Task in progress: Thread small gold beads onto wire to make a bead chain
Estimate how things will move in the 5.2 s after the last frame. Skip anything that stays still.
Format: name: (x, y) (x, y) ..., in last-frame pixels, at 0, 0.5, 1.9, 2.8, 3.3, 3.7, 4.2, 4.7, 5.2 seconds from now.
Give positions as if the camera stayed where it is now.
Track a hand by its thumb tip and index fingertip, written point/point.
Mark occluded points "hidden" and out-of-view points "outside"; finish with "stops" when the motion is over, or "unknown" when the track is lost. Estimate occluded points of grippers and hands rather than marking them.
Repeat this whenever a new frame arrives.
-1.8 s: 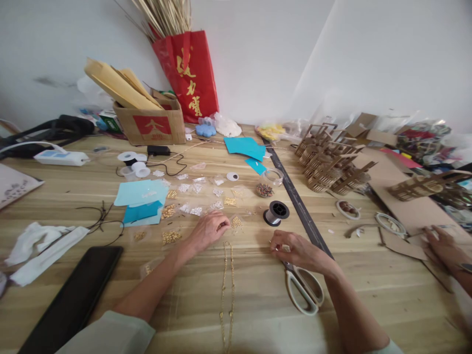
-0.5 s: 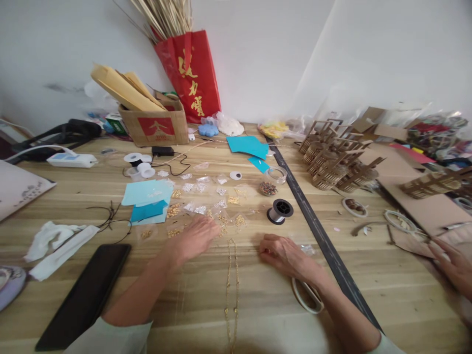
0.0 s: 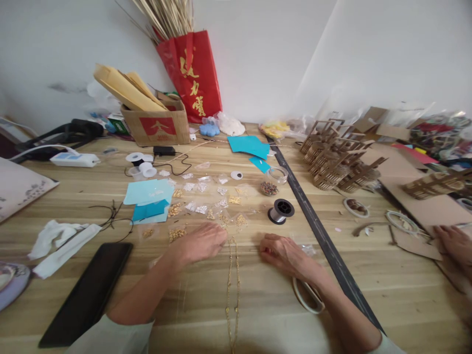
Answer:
left hand: (217, 241)/(215, 251) (220, 245)/(219, 255) (218, 243)/(220, 249) (223, 246)/(224, 252) (224, 246)/(225, 250) (222, 241)/(222, 245) stops
right hand: (265, 252)/(267, 259) (265, 251)/(267, 258) (267, 244)/(263, 236) (240, 236)/(240, 239) (238, 237)/(239, 240) (238, 236)/(237, 240) (238, 237)/(238, 240) (236, 237)/(236, 240) (233, 241)/(234, 242)

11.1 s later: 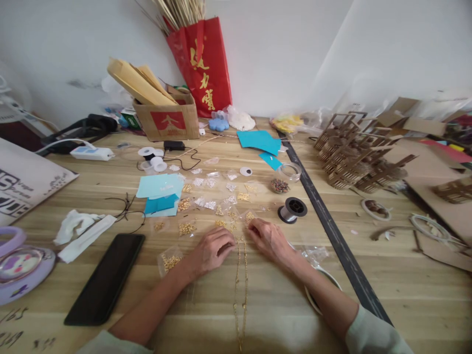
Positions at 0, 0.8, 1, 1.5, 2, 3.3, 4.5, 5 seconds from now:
left hand: (235, 246)/(236, 249) (234, 245)/(236, 250) (234, 244)/(235, 248) (233, 243)/(232, 246) (230, 245)/(231, 249) (230, 234)/(229, 233) (230, 239)/(229, 244) (229, 238)/(228, 244)
right hand: (250, 229)/(251, 233) (253, 231)/(253, 235) (254, 230)/(253, 233) (253, 229)/(252, 231) (256, 230)/(255, 232) (252, 234)/(247, 236) (257, 236)/(247, 235) (267, 229)/(267, 232)

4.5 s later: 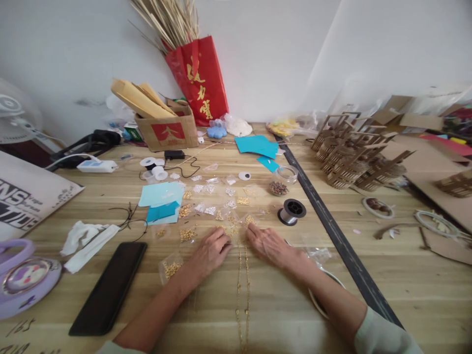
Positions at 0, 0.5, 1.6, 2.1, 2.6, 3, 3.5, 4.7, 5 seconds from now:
left hand: (230, 244)/(230, 249) (229, 243)/(229, 249) (228, 243)/(228, 250) (228, 243)/(229, 249) (227, 243)/(229, 248) (229, 244)/(231, 250) (235, 245)/(238, 242) (236, 240)/(238, 236) (235, 238)/(234, 237)
right hand: (257, 240)/(248, 240) (267, 232)/(267, 235) (261, 243)/(247, 245) (258, 236)/(257, 245) (254, 233)/(257, 241) (257, 234)/(258, 241) (257, 233)/(260, 239) (249, 238)/(248, 245) (251, 238)/(251, 245)

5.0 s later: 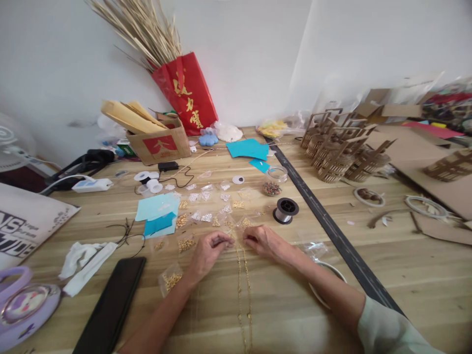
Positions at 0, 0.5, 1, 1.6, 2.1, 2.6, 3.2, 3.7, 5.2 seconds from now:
left hand: (232, 243)/(231, 242) (235, 243)/(234, 242) (234, 247)/(236, 243) (234, 246)/(236, 248) (234, 248)/(236, 249) (227, 249)/(230, 255) (228, 253)/(230, 261) (232, 253)/(233, 261) (237, 253)/(236, 262)
right hand: (248, 241)/(249, 248) (237, 247)/(235, 249) (243, 246)/(243, 252) (244, 248)/(244, 252) (245, 247)/(246, 252) (246, 244)/(243, 247) (246, 239)/(247, 246) stops

